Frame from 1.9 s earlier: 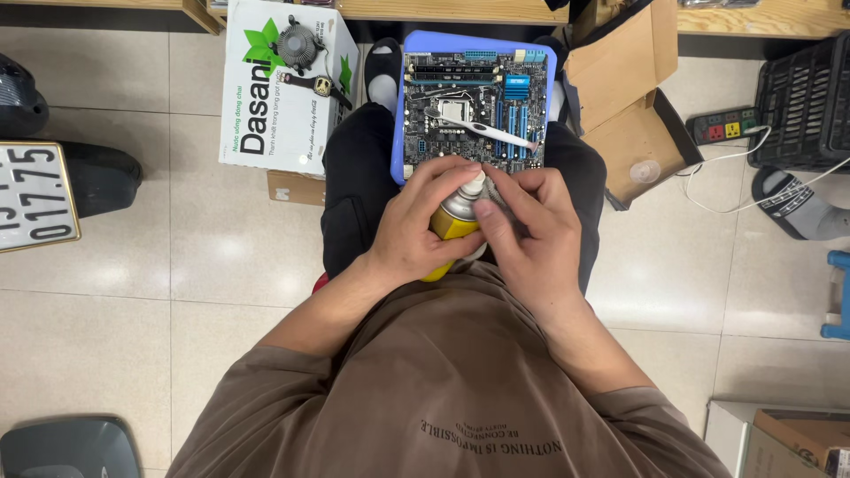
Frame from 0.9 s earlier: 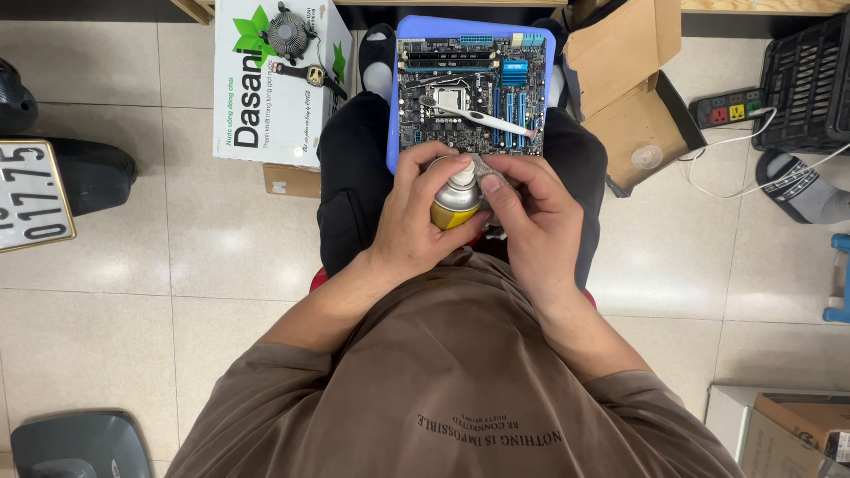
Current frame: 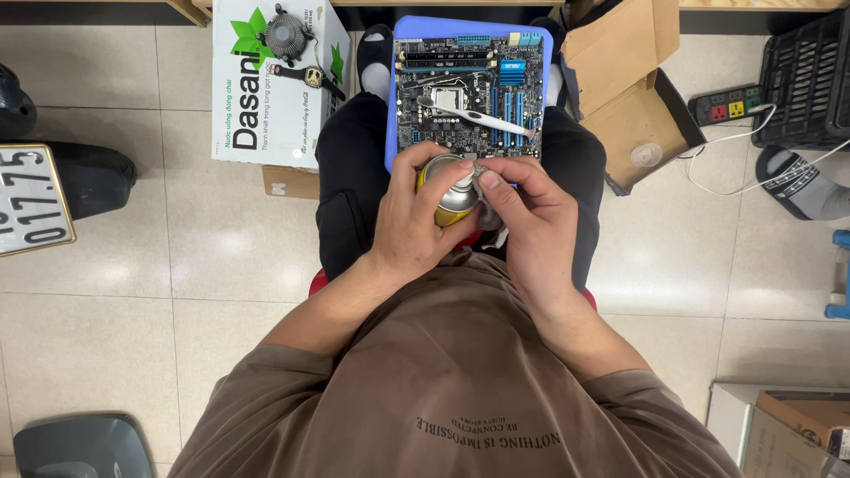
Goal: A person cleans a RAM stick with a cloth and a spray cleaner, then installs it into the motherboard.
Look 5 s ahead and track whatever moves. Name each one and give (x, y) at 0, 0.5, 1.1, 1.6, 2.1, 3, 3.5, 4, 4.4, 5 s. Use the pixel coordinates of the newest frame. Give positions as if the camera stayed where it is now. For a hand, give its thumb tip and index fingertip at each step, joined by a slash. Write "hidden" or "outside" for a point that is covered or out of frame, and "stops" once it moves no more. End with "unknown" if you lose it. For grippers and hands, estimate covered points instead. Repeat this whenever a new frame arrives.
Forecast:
yellow spray can: (449, 194) (428, 184) (235, 129) stops
gray cloth: (490, 202) (485, 203) (506, 191) (512, 183) (500, 174) (487, 184) (499, 190) (502, 184) (500, 164) (492, 164)
left hand: (480, 205)/(469, 168) (461, 196)/(427, 151) (244, 115)/(193, 99) (245, 116)/(173, 106) (455, 182)/(460, 168) (470, 83)/(466, 73) (437, 63)/(445, 61) (420, 28)/(416, 30) (398, 63)/(390, 67) (393, 71)/(395, 72)
right hand: (488, 181)/(482, 171) (506, 164)/(499, 152) (572, 153)/(570, 142) (573, 147)/(569, 132) (541, 142)/(540, 127) (535, 201)/(532, 192) (553, 206)/(549, 198) (557, 132)/(550, 126) (524, 64)/(513, 60) (493, 64)/(514, 55)

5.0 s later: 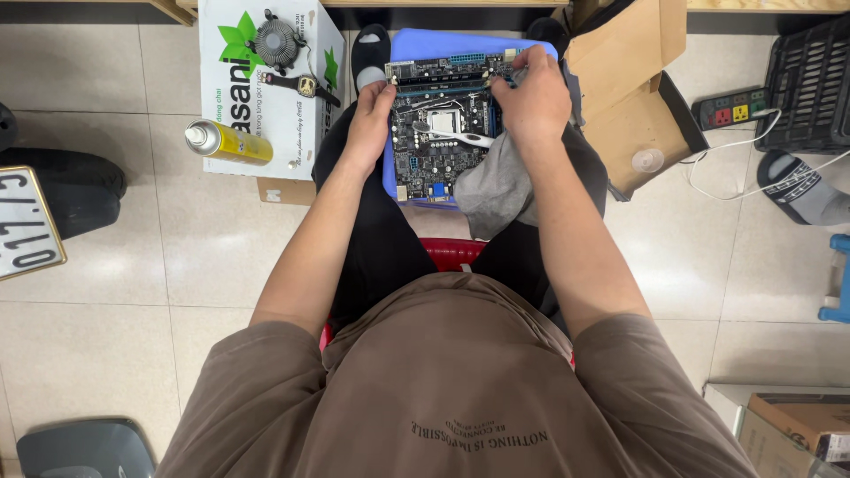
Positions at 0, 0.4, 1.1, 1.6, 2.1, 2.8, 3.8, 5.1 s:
gray cloth: (497, 186) (499, 185) (487, 178) (478, 174) (496, 177) (503, 228) (493, 253) (495, 273)
black RAM stick: (442, 85) (442, 85) (419, 74) (418, 61) (484, 108) (486, 165) (461, 244) (473, 256)
left hand: (393, 92)/(396, 89) (392, 92)/(395, 89) (410, 98)/(392, 80) (412, 96)/(391, 80) (409, 117)/(411, 106) (437, 196)/(435, 191) (466, 226)/(461, 252) (472, 243)/(465, 264)
right hand: (499, 83)/(521, 74) (497, 85)/(511, 72) (411, 90)/(417, 84) (412, 58)/(418, 51) (475, 106)/(485, 92) (542, 184)/(548, 166) (497, 231)/(504, 201) (497, 236)/(504, 225)

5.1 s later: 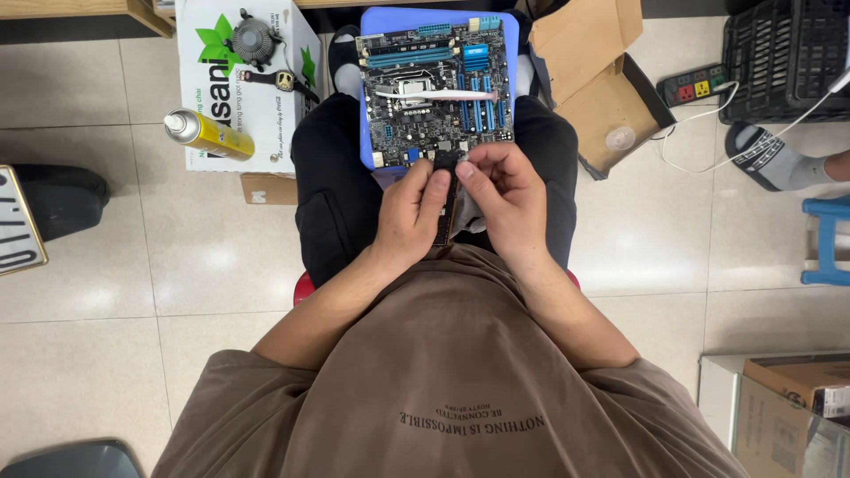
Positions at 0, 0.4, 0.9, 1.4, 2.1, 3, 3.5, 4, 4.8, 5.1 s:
gray cloth: (467, 210) (462, 211) (452, 216) (463, 212) (441, 237) (436, 239) (464, 212) (474, 205) (493, 207) (479, 208)
black RAM stick: (445, 197) (440, 196) (430, 196) (436, 198) (418, 179) (405, 171) (437, 204) (441, 205) (459, 193) (455, 197)
left hand: (442, 181)/(439, 207) (444, 177)/(434, 206) (429, 176)/(423, 207) (435, 172)/(429, 207) (410, 154)/(411, 188) (390, 144)/(401, 175) (433, 173)/(432, 205) (437, 179)/(432, 212) (462, 200)/(442, 217) (462, 209)/(445, 219)
right hand: (466, 171)/(472, 162) (462, 175)/(466, 168) (447, 186)/(450, 184) (461, 165)/(463, 165) (433, 215)/(436, 215) (424, 219)/(429, 217) (454, 170)/(458, 170) (471, 172)/(473, 169) (483, 176)/(479, 162) (473, 193)/(474, 185)

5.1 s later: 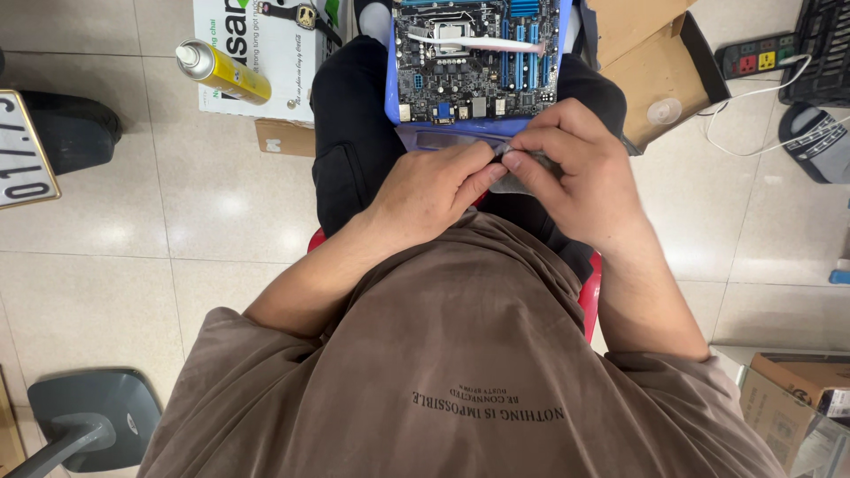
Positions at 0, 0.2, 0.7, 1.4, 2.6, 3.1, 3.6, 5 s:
left hand: (500, 176)/(478, 186) (502, 166)/(484, 180) (508, 164)/(492, 177) (510, 162)/(493, 174) (505, 142)/(497, 168) (510, 145)/(500, 169) (503, 147)/(480, 174) (511, 150)/(489, 174)
right hand: (512, 159)/(515, 150) (515, 140)/(518, 144) (519, 142)/(521, 136) (519, 140)/(523, 139) (520, 141)/(521, 136) (538, 125)/(533, 137) (545, 136)/(540, 128) (535, 136)/(534, 140)

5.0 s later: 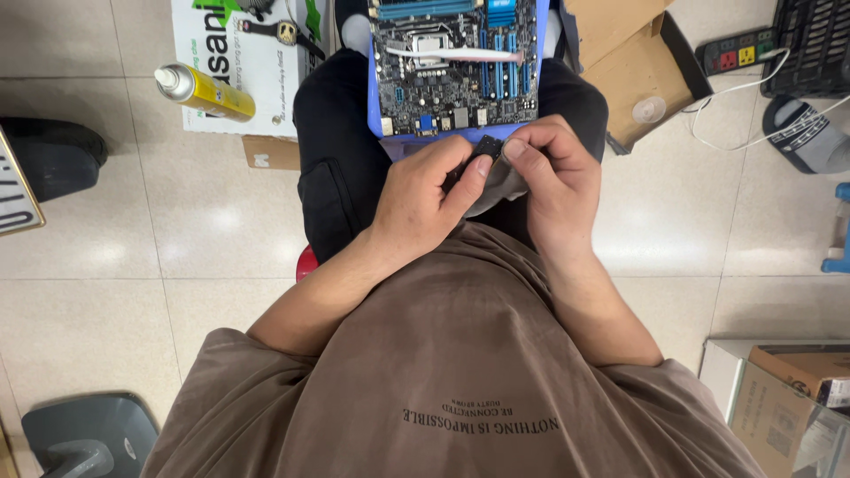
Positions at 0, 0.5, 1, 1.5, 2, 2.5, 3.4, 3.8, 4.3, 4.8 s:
gray cloth: (501, 186) (499, 181) (452, 213) (462, 197) (440, 210) (464, 192) (479, 188) stops
black RAM stick: (478, 162) (475, 165) (441, 140) (409, 116) (405, 117) (429, 127) (417, 143) (412, 149) stops
left hand: (489, 166)/(470, 189) (486, 154)/(466, 183) (435, 113)/(423, 150) (387, 83)/(393, 122) (381, 90)/(389, 127) (474, 149)/(469, 145) (465, 148)/(468, 164) (463, 149)/(465, 163) (469, 152)/(470, 171) (471, 156)/(468, 178)
right hand: (515, 149)/(513, 152) (505, 143)/(503, 143) (451, 188)/(452, 190) (486, 175)/(486, 171) (445, 194)/(446, 184) (487, 174)/(487, 177) (502, 163)/(497, 167) (489, 165)/(488, 165) (504, 161)/(500, 158) (494, 156)/(488, 163)

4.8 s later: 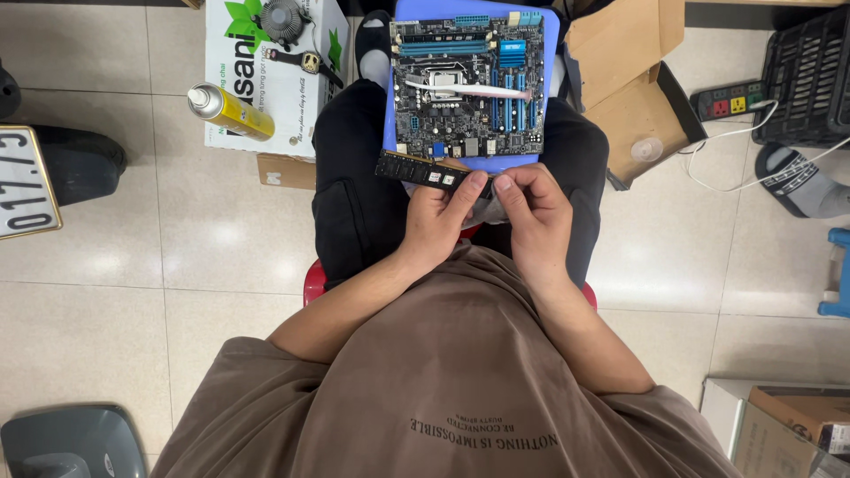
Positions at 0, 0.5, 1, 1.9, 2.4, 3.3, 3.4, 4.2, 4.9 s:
gray cloth: (489, 208) (494, 206) (477, 233) (488, 227) (489, 239) (498, 228) (496, 231) (492, 244) (499, 258)
black RAM stick: (433, 175) (439, 174) (444, 182) (467, 215) (474, 220) (482, 226) (480, 226) (479, 226) (472, 253)
left hand: (482, 182)/(479, 202) (483, 181)/(481, 208) (427, 163)/(445, 177) (464, 193)/(468, 221) (478, 198)/(471, 226) (478, 201)/(488, 191) (477, 203)/(486, 191) (482, 207)/(488, 194) (465, 234)/(471, 216)
right hand: (504, 182)/(499, 188) (519, 178)/(509, 185) (506, 212)/(494, 213) (513, 206)/(510, 201) (506, 200)/(501, 200) (516, 188)/(512, 189) (511, 192)/(505, 191) (509, 200)/(507, 198) (525, 234)/(520, 231)

